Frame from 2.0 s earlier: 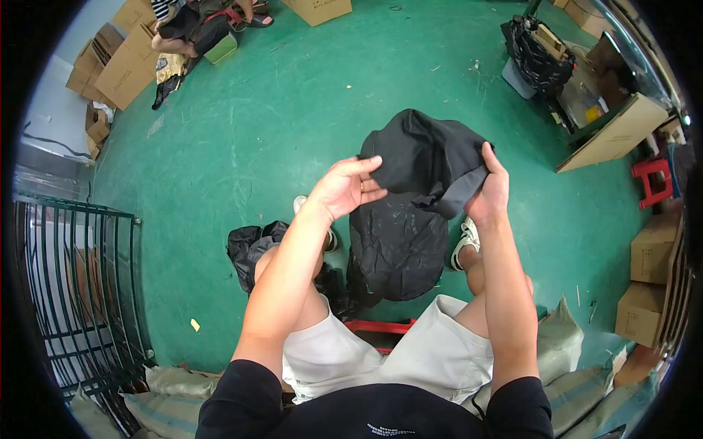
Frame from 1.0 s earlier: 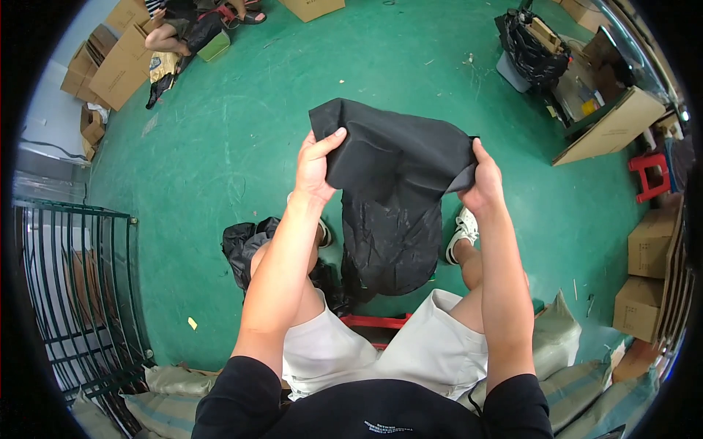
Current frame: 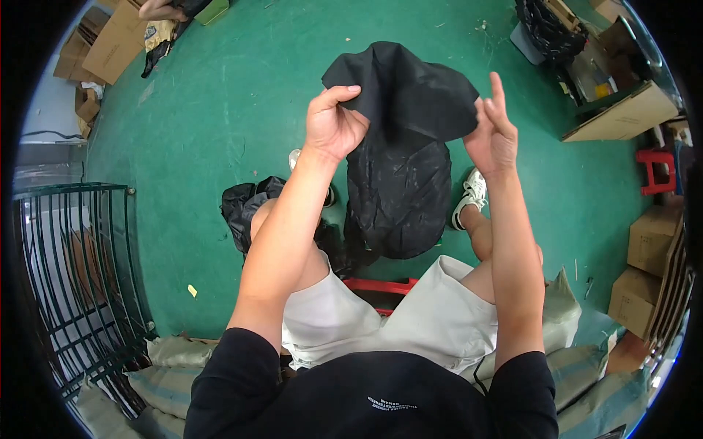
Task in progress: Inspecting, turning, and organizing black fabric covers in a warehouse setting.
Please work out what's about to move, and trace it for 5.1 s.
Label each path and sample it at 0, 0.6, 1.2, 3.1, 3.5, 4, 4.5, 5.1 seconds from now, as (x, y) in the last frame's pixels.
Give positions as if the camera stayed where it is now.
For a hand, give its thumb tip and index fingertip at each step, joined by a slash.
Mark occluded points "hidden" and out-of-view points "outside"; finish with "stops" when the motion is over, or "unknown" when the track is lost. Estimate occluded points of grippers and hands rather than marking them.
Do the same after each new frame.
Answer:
black fabric cover: (402, 93) (411, 99) (400, 156) (394, 149) (397, 147) (401, 152) (400, 172) (395, 177)
left hand: (351, 86)/(366, 68) (374, 81)/(374, 74) (371, 161)/(372, 155) (331, 139)/(332, 130) (321, 124)/(338, 119) (357, 147)/(343, 144) (359, 187)/(347, 181) (355, 208)/(353, 220)
right hand: (493, 97)/(488, 77) (462, 83)/(458, 77) (432, 166)/(433, 163) (435, 193)/(433, 192) (438, 188)/(436, 186) (433, 192)/(433, 193) (440, 193)/(436, 199) (431, 217)/(434, 225)

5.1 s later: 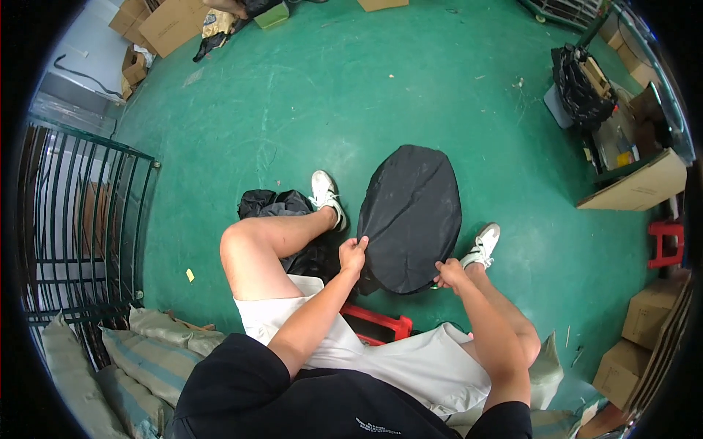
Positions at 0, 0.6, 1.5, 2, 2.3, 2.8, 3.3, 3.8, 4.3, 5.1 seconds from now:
black fabric cover: (411, 217) (419, 212) (408, 245) stops
black fabric cover: hidden hidden hidden hidden (291, 268) (235, 244) (451, 155) (441, 147) (401, 142) (418, 137)
left hand: (367, 238)/(363, 249) (418, 249)/(412, 219) (252, 237)/(262, 245) (326, 280)/(318, 262) (297, 272)/(292, 270) (190, 233)/(193, 248) (448, 221)/(466, 214) (395, 116)/(399, 124) (360, 103)/(365, 92) (355, 116)/(366, 85)
right hand: (437, 262)/(438, 270) (445, 264)/(448, 270) (388, 249)/(401, 241) (396, 239)/(393, 234) (388, 234)/(384, 230) (377, 236)/(374, 230) (434, 164)/(410, 150) (479, 144)/(440, 133) (477, 132)/(442, 125) (491, 145)/(490, 130)

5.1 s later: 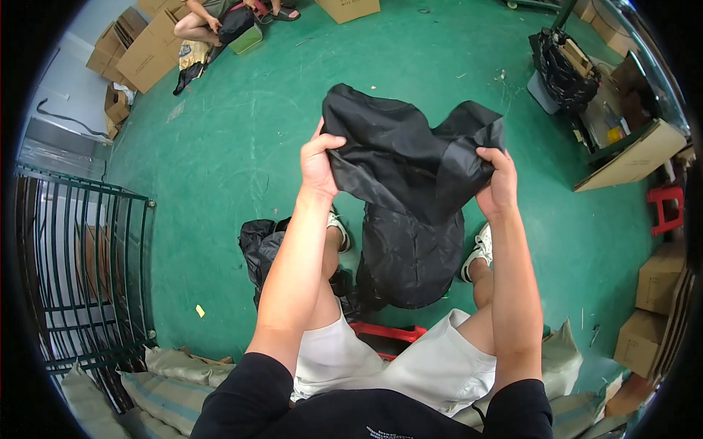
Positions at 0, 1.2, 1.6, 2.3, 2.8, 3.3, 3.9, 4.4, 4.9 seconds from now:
black fabric cover: (409, 154) (416, 167) (415, 211) (410, 184) (426, 203) (470, 209) (443, 177) (433, 178) (424, 214)
left hand: (342, 141)/(349, 107) (383, 186)/(414, 157) (416, 193)/(433, 187) (383, 151)/(381, 149) (373, 140)/(388, 143) (421, 189)/(403, 192) (363, 155)/(371, 139) (378, 153)/(379, 147) (371, 174)/(402, 182)
right hand: (483, 150)/(479, 134) (489, 150)/(490, 133) (457, 190)/(435, 156) (455, 172)/(463, 154) (487, 200)/(468, 178) (521, 155)/(507, 143) (524, 144)/(511, 131) (506, 147)/(502, 140) (476, 165)/(480, 152)

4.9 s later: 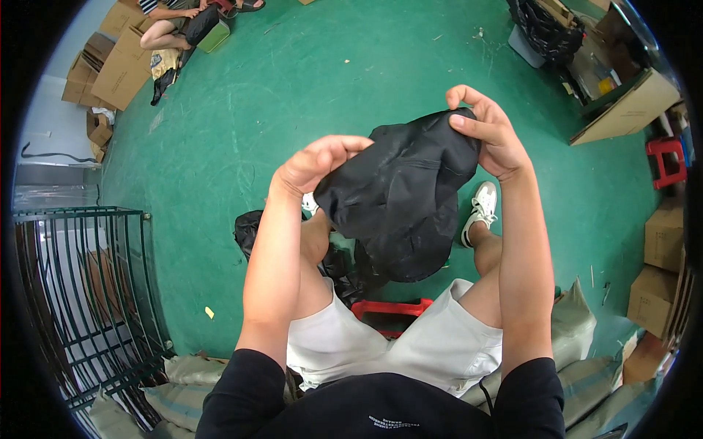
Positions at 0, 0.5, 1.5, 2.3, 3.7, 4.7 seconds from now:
black fabric cover: (400, 181) (358, 167) (405, 106) (403, 130) (396, 104) (389, 126)
left hand: (334, 146)/(373, 149) (306, 133)/(316, 117) (333, 120)/(353, 97) (352, 117)/(362, 111) (332, 113)/(304, 80) (344, 127)/(325, 111)
right hand: (452, 121)/(455, 106) (444, 190)/(429, 174) (504, 82)/(466, 74) (455, 104)/(437, 106) (472, 90)/(457, 74) (439, 120)/(438, 117)

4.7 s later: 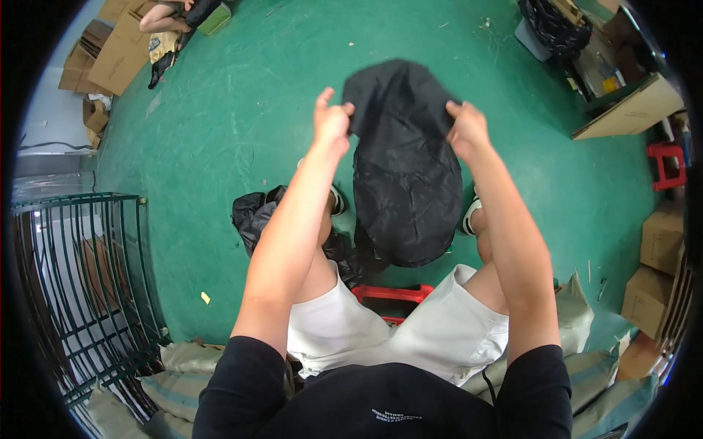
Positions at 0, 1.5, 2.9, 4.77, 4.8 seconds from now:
black fabric cover: (398, 108) (404, 152) (411, 206) stops
black fabric cover: hidden hidden hidden (282, 65) (328, 54)
left hand: (352, 106)/(332, 90) (358, 158)/(361, 146) (301, 203)/(280, 191) (202, 90)/(224, 83) (226, 71)/(250, 65)
right hand: (449, 104)/(448, 100) (456, 166)/(455, 167) (451, 215)/(453, 198) (388, 182)/(388, 166) (386, 175)/(385, 160)

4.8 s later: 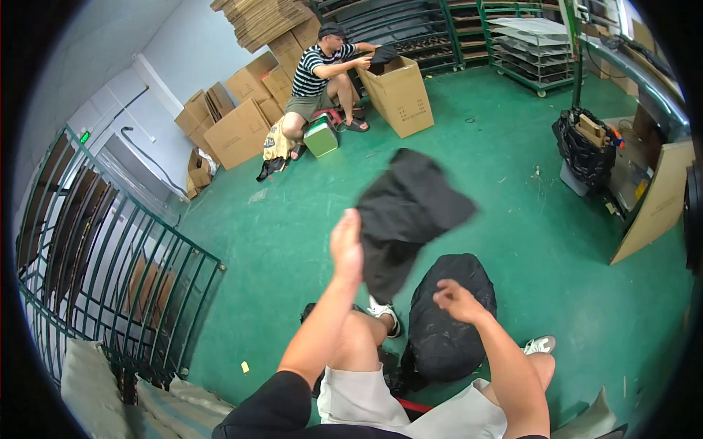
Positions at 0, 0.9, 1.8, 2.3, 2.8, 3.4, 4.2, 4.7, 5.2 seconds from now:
black fabric cover: (406, 215) (497, 273) (475, 249) (464, 266) (470, 282) (495, 269) (491, 271) (474, 261) (458, 263)
left hand: (347, 211)/(360, 211) (476, 273)/(479, 264) (414, 234)/(434, 235) (423, 239)/(440, 239) (483, 333)/(473, 325) (475, 265)/(467, 260) (450, 259)/(445, 263) (428, 240)/(443, 237) (401, 223)/(418, 223)
right hand: (435, 304)/(437, 294) (492, 271)/(488, 264) (530, 251)/(532, 246) (503, 266)/(510, 258) (484, 273)/(475, 259) (519, 277)/(507, 256) (519, 272)/(511, 254) (515, 274)/(511, 260) (518, 266)/(514, 244)

